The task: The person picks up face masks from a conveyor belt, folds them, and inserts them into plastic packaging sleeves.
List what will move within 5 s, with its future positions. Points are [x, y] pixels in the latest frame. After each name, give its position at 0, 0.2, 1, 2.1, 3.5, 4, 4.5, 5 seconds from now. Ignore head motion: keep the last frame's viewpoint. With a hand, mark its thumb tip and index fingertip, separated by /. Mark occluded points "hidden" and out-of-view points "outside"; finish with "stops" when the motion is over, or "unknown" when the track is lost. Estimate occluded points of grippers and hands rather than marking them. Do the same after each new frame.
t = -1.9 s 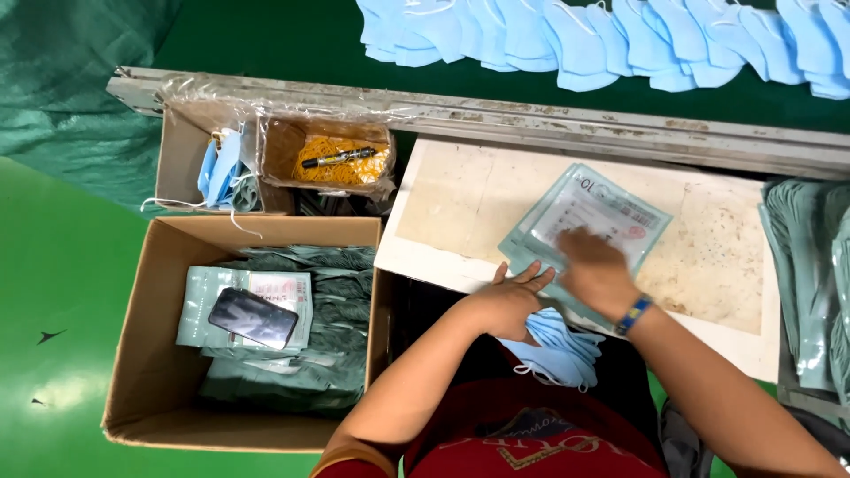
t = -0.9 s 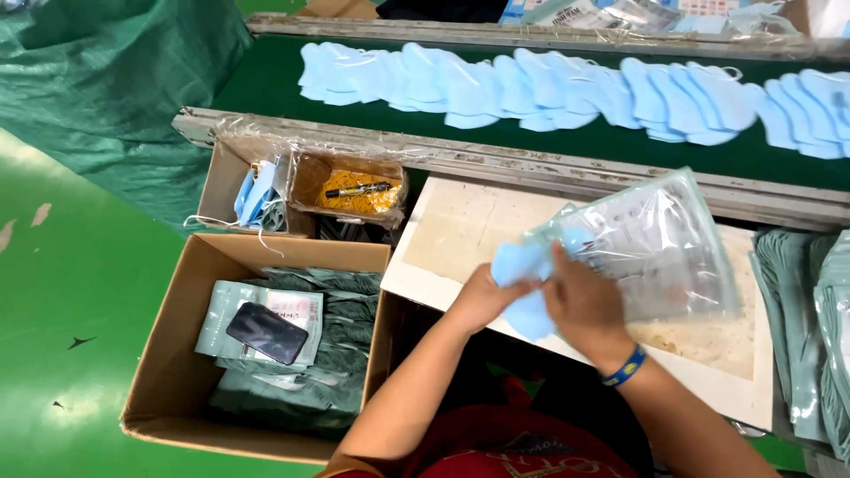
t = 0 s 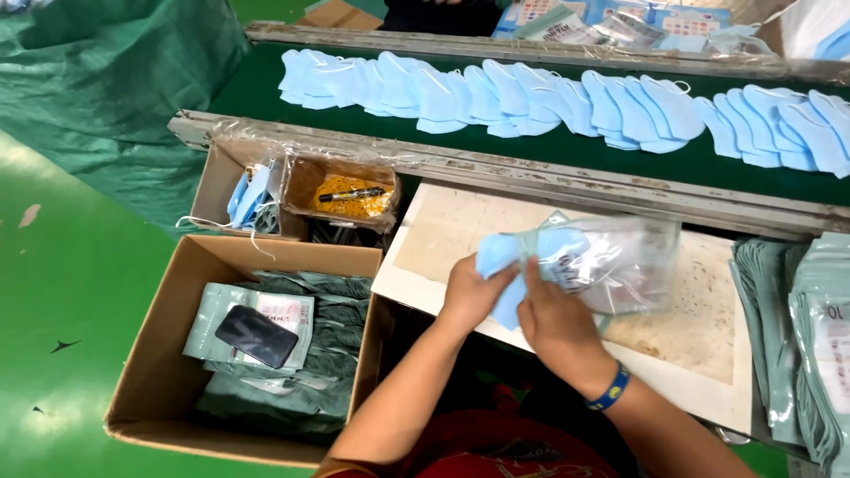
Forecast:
stack of blue face masks: [525, 268] [525, 269] [579, 371] [566, 373] hidden hidden hidden hidden
printed plastic packaging sleeve: [604, 266] [585, 259] [576, 371] [568, 367] hidden hidden hidden hidden
stack of blue face masks: [340, 81] [340, 81] [340, 81] [340, 81] [340, 81] [424, 64] [368, 107] [408, 258]
left hand: [522, 280]/[521, 272] [517, 284]/[518, 275] [547, 360]/[539, 351] [535, 347]/[526, 338] [229, 46]/[238, 55] [450, 99]/[411, 76] [415, 180]/[389, 127] [418, 280]/[415, 252]
right hand: [528, 299]/[536, 261] [526, 299]/[530, 257] [568, 346]/[563, 330] [591, 355]/[586, 342] [464, 141]/[469, 113] [429, 134]/[452, 112] [440, 154]/[443, 128] [449, 294]/[444, 261]

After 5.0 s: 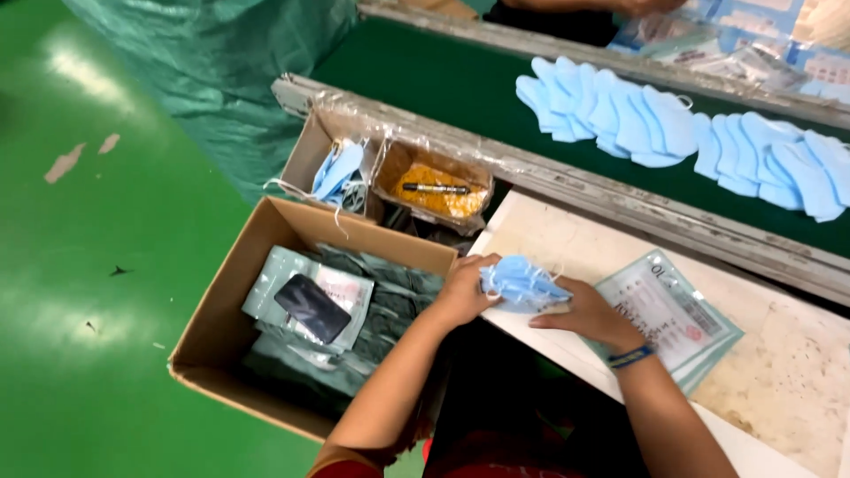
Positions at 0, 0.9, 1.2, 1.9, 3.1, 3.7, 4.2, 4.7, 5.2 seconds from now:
stack of blue face masks: [522, 283] [511, 297] [509, 293] [529, 280] [525, 339] [523, 376] [564, 404] [576, 402] [587, 339]
printed plastic packaging sleeve: [664, 319] [664, 319] [664, 319] [664, 319] [664, 319] [664, 319] [664, 319] [692, 353] [697, 358]
left hand: [501, 299]/[505, 270] [506, 312]/[503, 287] [503, 305]/[502, 277] [524, 292]/[515, 254] [517, 330]/[514, 286] [503, 396]/[511, 329] [547, 393]/[558, 368] [572, 417]/[590, 385] [585, 331]/[585, 314]
right hand: [534, 323]/[532, 287] [597, 274]/[590, 262] [574, 294]/[570, 290] [534, 293]/[535, 248] [532, 315]/[552, 284] [519, 395]/[514, 366] [604, 356]/[610, 350] [627, 327]/[619, 311] [637, 321]/[631, 305]

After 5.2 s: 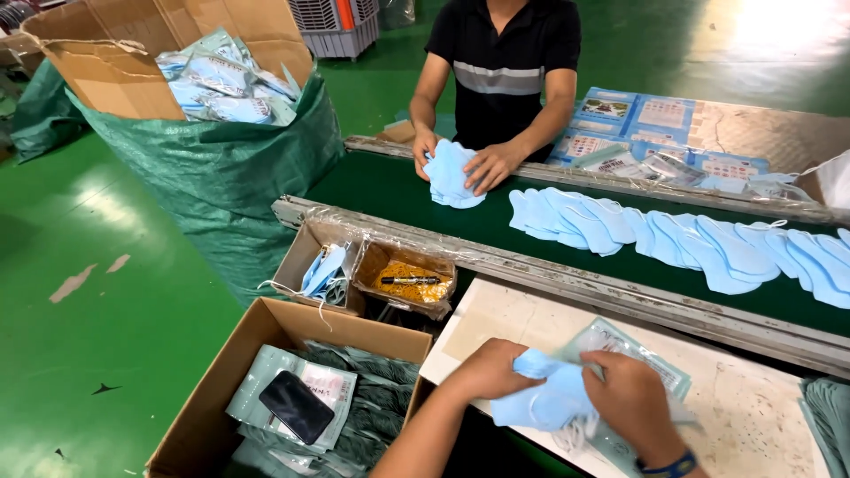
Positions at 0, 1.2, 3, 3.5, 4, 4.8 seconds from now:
printed plastic packaging sleeve: [624, 385] [603, 304] [527, 414] hidden hidden hidden
left hand: [543, 386]/[542, 372] [546, 386]/[548, 372] [575, 460]/[559, 451] [585, 463]/[575, 454] [561, 415]/[575, 408] [400, 206]/[380, 197]
right hand: [587, 372]/[581, 358] [586, 396]/[581, 379] unknown

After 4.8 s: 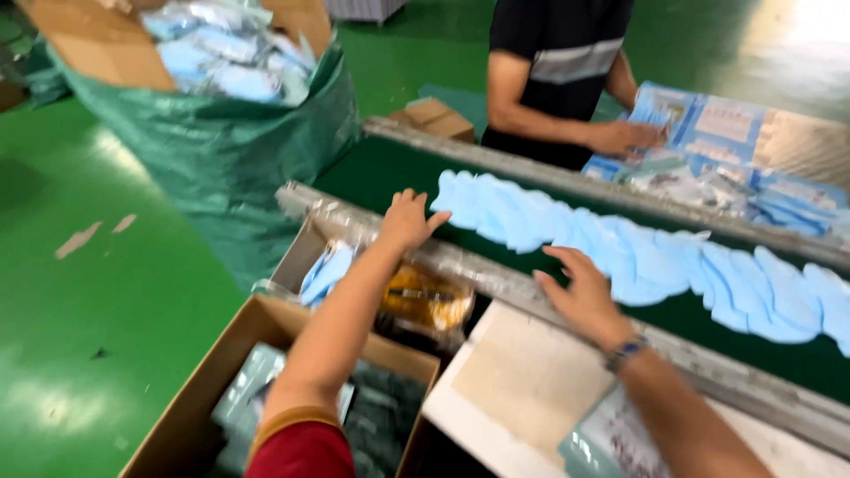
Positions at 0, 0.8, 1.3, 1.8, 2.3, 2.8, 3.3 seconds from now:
stack of blue face masks: [498, 210] [531, 244] [510, 391] [514, 400] [581, 431] [510, 451] outside
left hand: [447, 214]/[424, 199] [521, 272]/[506, 217] [505, 431]/[503, 358] [510, 441]/[501, 369] [531, 468]/[526, 385] [498, 458]/[508, 435] outside
right hand: [541, 277]/[549, 251] [554, 254]/[569, 236] [525, 432]/[521, 402] [520, 431]/[527, 398] [547, 463]/[544, 432] outside [598, 471]/[588, 436]

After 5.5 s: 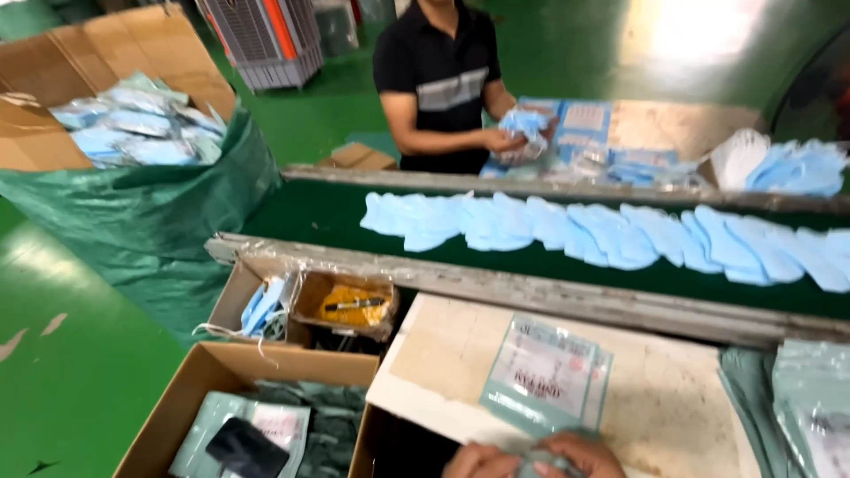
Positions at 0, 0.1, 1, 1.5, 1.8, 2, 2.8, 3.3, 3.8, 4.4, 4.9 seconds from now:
stack of blue face masks: hidden outside outside outside outside [555, 469] hidden hidden hidden hidden hidden
printed plastic packaging sleeve: [542, 465] [541, 460] [538, 476] [543, 471] [575, 468] [540, 452] hidden hidden hidden hidden hidden
stack of blue face masks: [418, 219] [418, 219] [418, 219] [418, 219] [418, 219] [418, 219] [418, 219] [441, 201] [429, 294] [450, 422] [439, 393]
right hand: [549, 464]/[545, 458] [548, 465]/[547, 454] outside outside/[573, 477] [624, 470]/[618, 460] [629, 462]/[631, 427] [470, 253]/[489, 232] [461, 249]/[478, 232] [500, 344]/[486, 303] [483, 421]/[483, 394] [465, 421]/[474, 385]

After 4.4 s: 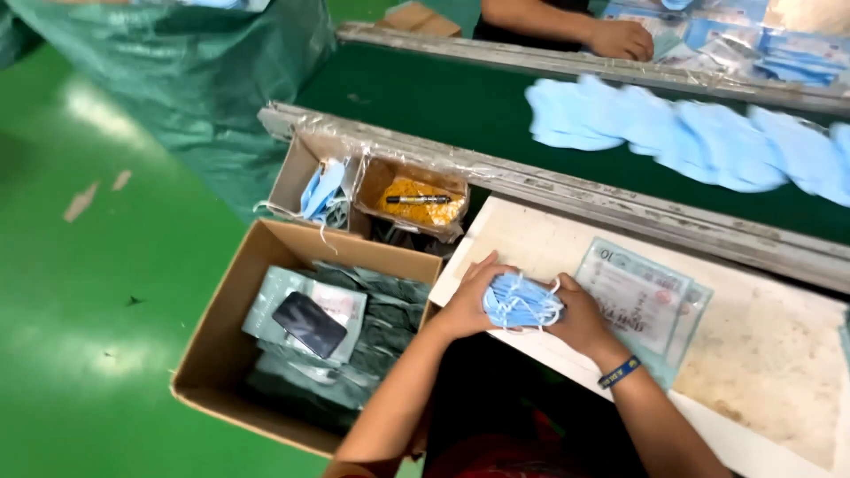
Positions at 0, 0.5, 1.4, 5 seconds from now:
stack of blue face masks: [521, 301] [526, 276] [548, 293] hidden
printed plastic packaging sleeve: [634, 305] [634, 305] [634, 305] [620, 322]
left hand: [509, 307]/[502, 253] [523, 323]/[516, 247] [512, 339]/[518, 276] [591, 307]/[603, 304]
right hand: [537, 298]/[542, 274] [526, 298]/[540, 265] [537, 327]/[538, 301] [843, 297]/[843, 273]

